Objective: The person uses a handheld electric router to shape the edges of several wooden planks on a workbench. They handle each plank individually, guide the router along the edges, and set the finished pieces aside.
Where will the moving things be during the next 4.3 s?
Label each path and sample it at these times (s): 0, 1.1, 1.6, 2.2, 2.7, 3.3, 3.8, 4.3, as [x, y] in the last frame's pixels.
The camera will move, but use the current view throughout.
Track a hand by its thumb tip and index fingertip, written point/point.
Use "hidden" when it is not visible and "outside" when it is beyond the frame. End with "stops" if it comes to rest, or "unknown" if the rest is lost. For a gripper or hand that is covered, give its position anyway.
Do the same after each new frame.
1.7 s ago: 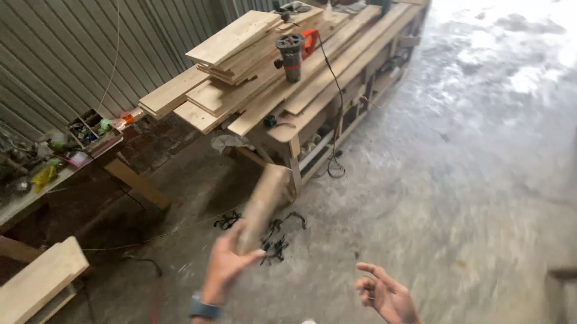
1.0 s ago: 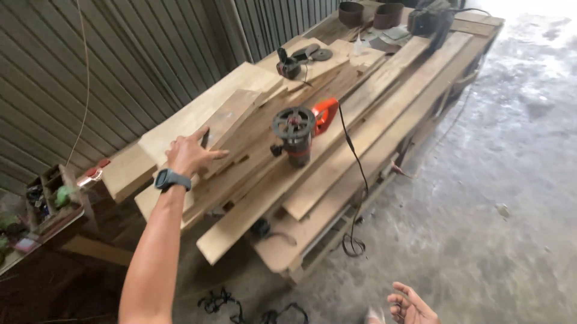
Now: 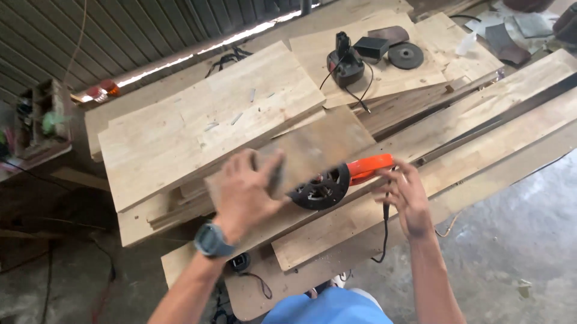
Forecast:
short wooden plank: [293, 162] [295, 170] [293, 167] [295, 164] [297, 164] [289, 165] [213, 159] [189, 131]
left hand: [289, 205]/[281, 154] [299, 211]/[285, 168] [309, 198]/[286, 161] [306, 177]/[288, 149] [308, 180]/[290, 149] [305, 187]/[278, 154] [226, 186]/[200, 148] [189, 160]/[177, 124]
right hand: [399, 176]/[394, 159] [360, 179]/[359, 170] [361, 188]/[355, 184] [354, 196]/[356, 188] [355, 201]/[359, 198] [349, 218]/[361, 204] [351, 204]/[364, 194] [342, 199]/[355, 166]

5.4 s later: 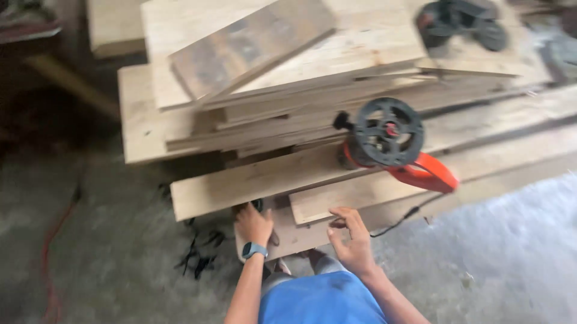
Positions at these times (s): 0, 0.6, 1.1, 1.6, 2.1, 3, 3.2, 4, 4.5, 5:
left hand: [269, 210]/[249, 205] [340, 182]/[323, 155] [380, 163]/[363, 134] [330, 116]/[321, 111] [332, 118]/[329, 129] [352, 159]/[345, 138] [340, 120]/[331, 102] [340, 128]/[340, 121] [338, 128]/[330, 140] [338, 128]/[331, 130]
right hand: [331, 229]/[331, 212] [424, 188]/[449, 152] [408, 169]/[411, 152] [442, 154]/[449, 114] [450, 127]/[462, 112] [419, 167]/[413, 146] [422, 166]/[412, 145] stops

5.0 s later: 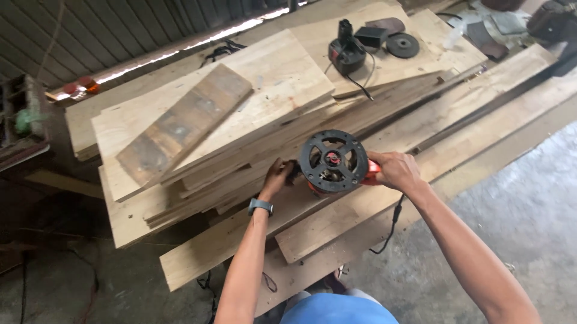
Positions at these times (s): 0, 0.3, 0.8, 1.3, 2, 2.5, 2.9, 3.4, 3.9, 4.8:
short wooden plank: [185, 124] [185, 124] [212, 130] [307, 185] [297, 195] [307, 187] [302, 185] [296, 184] [293, 182] [302, 182]
electric router with orange handle: [333, 163] [335, 162] [333, 163] [340, 166] [340, 165] [347, 165] [346, 166] [346, 170] [355, 175] [353, 174]
left hand: [295, 161]/[292, 163] [280, 165]/[278, 163] [194, 166]/[183, 144] [298, 226]/[298, 197] [291, 220]/[280, 196] [306, 215]/[287, 177] [299, 215]/[284, 175] [331, 180]/[305, 147] [329, 180]/[304, 146] [333, 191]/[309, 145]
right hand: [378, 171]/[364, 159] [374, 171]/[364, 157] [372, 170]/[361, 158] [371, 173]/[362, 152] [377, 167]/[366, 161] [372, 171]/[366, 169] [370, 174]/[368, 174] [372, 175]/[368, 176] [378, 187]/[374, 185] [377, 183]/[378, 176]

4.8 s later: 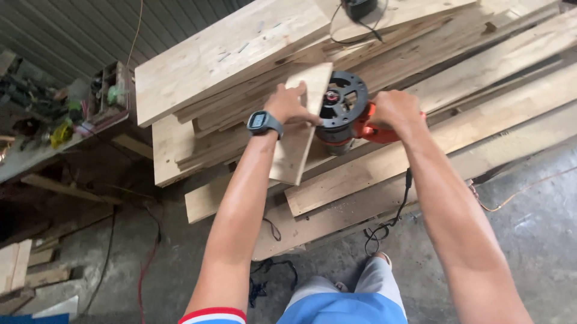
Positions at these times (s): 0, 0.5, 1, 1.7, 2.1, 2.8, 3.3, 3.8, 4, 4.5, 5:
short wooden plank: [298, 123] [298, 123] [297, 123] [293, 120] [293, 115] stops
electric router with orange handle: [340, 106] [340, 104] [340, 105] [336, 101] [337, 96] [335, 97] [334, 98] [334, 100] [338, 95] stops
left hand: [323, 127]/[305, 85] [319, 127]/[301, 84] [320, 124]/[300, 84] [316, 122]/[301, 82] [310, 120]/[301, 80] [306, 94]/[301, 83] [317, 107]/[301, 81] [313, 111]/[300, 82] stops

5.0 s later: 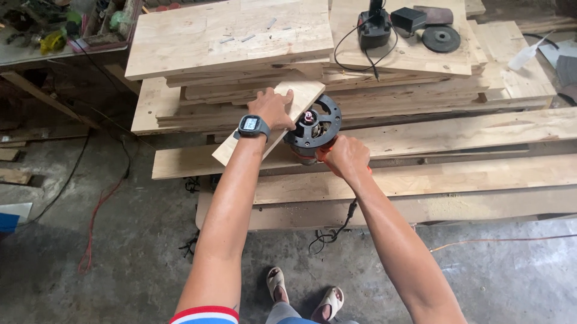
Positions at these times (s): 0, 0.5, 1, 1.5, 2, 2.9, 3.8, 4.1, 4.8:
short wooden plank: [270, 124] [273, 124] [279, 131] [277, 132] [301, 165] [352, 125] [325, 116] [334, 115] [340, 115]
electric router with orange handle: [315, 124] [310, 126] [306, 125] [310, 124] [329, 130] [316, 126] [311, 124] [310, 124] [316, 123]
left hand: [293, 128]/[292, 93] [294, 108]/[294, 102] [293, 104]/[280, 78] [293, 104]/[281, 90] [289, 125]/[289, 127] [292, 105]/[296, 95] [291, 101]/[297, 84] [289, 100]/[297, 84] [293, 95]/[299, 81]
right hand: [327, 152]/[336, 152] [317, 158]/[334, 156] [313, 155]/[331, 153] [343, 167]/[346, 139] [360, 140]/[357, 136] [361, 130]/[364, 118] [323, 120]/[342, 113] [337, 123]/[351, 115] [344, 121]/[353, 113]

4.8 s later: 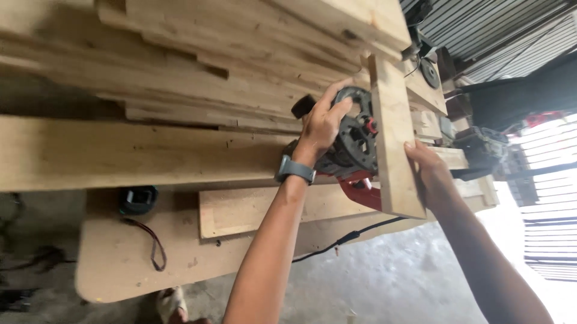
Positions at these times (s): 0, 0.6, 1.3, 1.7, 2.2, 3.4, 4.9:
short wooden plank: [396, 137] [439, 123] outside outside stops
electric router with orange handle: [347, 137] [349, 141] [331, 141] [300, 153] [316, 156] [300, 183] [289, 177]
left hand: [351, 94]/[353, 73] [351, 108]/[323, 92] [331, 109]/[302, 96] [308, 97]/[288, 105] [304, 108]/[300, 117] [306, 133]/[302, 136] [273, 122]/[271, 135]
right hand: [403, 146]/[396, 135] [453, 137]/[444, 127] outside [393, 178]/[364, 200] [355, 175]/[336, 187] [346, 222]/[334, 229] [347, 186]/[341, 191]

